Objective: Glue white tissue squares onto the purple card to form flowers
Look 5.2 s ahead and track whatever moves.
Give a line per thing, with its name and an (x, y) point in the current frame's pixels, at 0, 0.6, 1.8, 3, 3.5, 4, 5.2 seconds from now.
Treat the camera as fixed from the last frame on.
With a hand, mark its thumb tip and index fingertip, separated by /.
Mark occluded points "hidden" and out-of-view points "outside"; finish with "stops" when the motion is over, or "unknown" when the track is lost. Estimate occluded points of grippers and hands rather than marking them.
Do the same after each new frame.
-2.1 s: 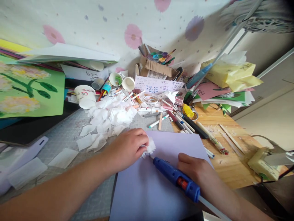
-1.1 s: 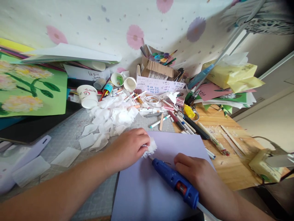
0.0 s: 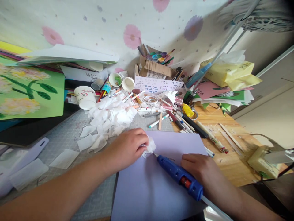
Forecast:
blue hot glue gun: (180, 177) (176, 185) (181, 180) hidden (251, 138) (233, 146) (233, 146)
wooden craft stick: (160, 121) (160, 121) (160, 121) (160, 121) (160, 121) (160, 121) (164, 112)
left hand: (145, 146)/(146, 149) (145, 146)/(146, 149) (145, 147)/(147, 149) (145, 140)/(148, 143) (141, 133)/(143, 135) (135, 126)/(137, 127) (126, 115)/(127, 110)
right hand: (180, 172)/(186, 180) (177, 181)/(179, 182) (179, 175)/(185, 181) unknown

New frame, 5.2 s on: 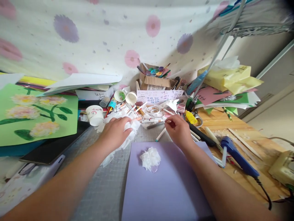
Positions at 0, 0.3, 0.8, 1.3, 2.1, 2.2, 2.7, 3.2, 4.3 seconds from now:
wooden craft stick: (166, 123) (168, 122) (182, 126) (161, 194) (159, 191) (167, 197) (163, 188) (168, 191) (169, 186)
white tissue square: hidden (138, 120) (151, 175) (151, 177) (154, 171) (154, 171) (153, 171) (152, 172) hidden
left hand: (131, 128)/(131, 122) (136, 121)/(137, 121) (148, 167)/(146, 170) (148, 167)/(153, 173) (144, 166)/(146, 172) (144, 166)/(146, 172) (142, 165)/(146, 169) (125, 146)/(124, 140) (154, 166)/(153, 171)
right hand: (166, 124)/(165, 125) (165, 122)/(167, 129) (180, 127)/(182, 135) (162, 197)/(153, 190) (160, 196)/(153, 188) (165, 195)/(159, 188) (163, 187)/(156, 186) (166, 190)/(160, 187) (166, 185)/(159, 188)

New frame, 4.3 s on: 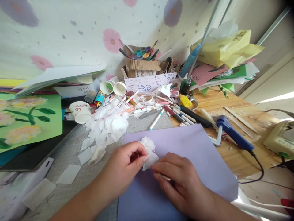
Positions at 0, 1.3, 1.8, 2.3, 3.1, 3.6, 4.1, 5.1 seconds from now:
wooden craft stick: (162, 174) (157, 175) (165, 175) (164, 169) (164, 163) (169, 159) (167, 158) (166, 160)
white tissue square: (150, 160) (145, 162) (147, 163) (148, 162) (144, 162) hidden hidden hidden
left hand: (146, 156)/(145, 161) (142, 166)/(139, 167) (140, 161)/(144, 165) (141, 171)/(140, 172) (117, 134)/(117, 129) (147, 162)/(144, 167) (148, 155)/(147, 162) (141, 159)/(143, 166)
right hand: (158, 174)/(151, 177) (160, 176)/(151, 177) (165, 174)/(155, 171) (162, 170)/(153, 168) (163, 164)/(157, 163) (167, 160)/(161, 159) (167, 157)/(161, 157) (166, 160)/(160, 161)

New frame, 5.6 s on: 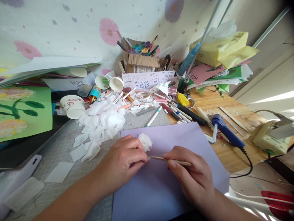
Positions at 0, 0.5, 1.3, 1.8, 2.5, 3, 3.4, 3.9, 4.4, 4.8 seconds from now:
wooden craft stick: (170, 160) (158, 169) (164, 168) (157, 167) (154, 166) (153, 167) (152, 166) (163, 161) (152, 164) (151, 166)
left hand: (143, 156)/(145, 165) (144, 153)/(147, 159) (138, 154)/(140, 160) (135, 154)/(137, 159) (134, 156)/(134, 162) (132, 151)/(133, 157) (135, 152)/(140, 152) (136, 152)/(138, 157) (138, 151)/(140, 158) (138, 155)/(145, 155)
right hand: (170, 162)/(163, 161) (159, 172)/(149, 171) (165, 170)/(156, 168) (157, 168)/(150, 168) (156, 170)/(149, 173) (157, 170)/(147, 167) (157, 172)/(150, 175) (164, 165)/(157, 163) (155, 167)/(147, 168) (157, 169)/(149, 175)

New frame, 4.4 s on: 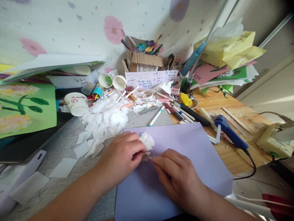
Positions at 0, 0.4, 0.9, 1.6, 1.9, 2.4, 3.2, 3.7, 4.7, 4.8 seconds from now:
wooden craft stick: (155, 163) (154, 164) (154, 164) (166, 166) (173, 156) (176, 144) (158, 107) (160, 106) (155, 109) (155, 109)
left hand: (140, 150)/(143, 156) (140, 154)/(147, 153) (135, 156)/(137, 162) (138, 153)/(138, 161) (133, 154)/(134, 160) (135, 139)/(136, 138) (134, 123)/(132, 133) (123, 116)/(119, 121) (121, 116)/(112, 121) (116, 112)/(111, 117)
right hand: (158, 166)/(150, 166) (159, 167)/(152, 173) (159, 167)/(151, 171) (168, 168)/(161, 169) (174, 160)/(170, 157) (180, 142)/(176, 143) (159, 103)/(157, 108) (160, 103)/(159, 108) (153, 109)/(149, 110) (154, 109)/(148, 110)

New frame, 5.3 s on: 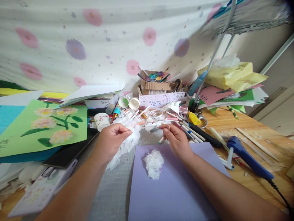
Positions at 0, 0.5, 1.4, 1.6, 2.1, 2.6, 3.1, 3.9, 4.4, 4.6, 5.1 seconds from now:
wooden craft stick: (166, 129) (166, 130) (167, 130) (168, 132) (171, 131) (171, 132) (166, 149) (165, 149) (159, 154) (157, 156) (165, 145)
white tissue square: hidden hidden hidden hidden (131, 133) (156, 157) (156, 158) (157, 158) (155, 161) (154, 164) (155, 160)
left hand: (133, 131)/(128, 135) (132, 132)/(133, 134) (126, 137)/(125, 139) (129, 139)/(125, 140) (130, 133)/(128, 137) (149, 151)/(149, 155) (147, 154)/(147, 158) (152, 167)/(152, 173) (150, 169)/(151, 175) (148, 169)/(149, 174) (133, 140)/(132, 143)
right hand: (164, 129)/(159, 130) (164, 129)/(160, 129) (166, 128)/(160, 131) (166, 128)/(160, 131) (169, 126)/(163, 129) (170, 126)/(169, 131) (163, 146)/(169, 151) (160, 151)/(168, 156) (154, 157)/(160, 162) (152, 159)/(157, 166) (160, 140)/(166, 149)

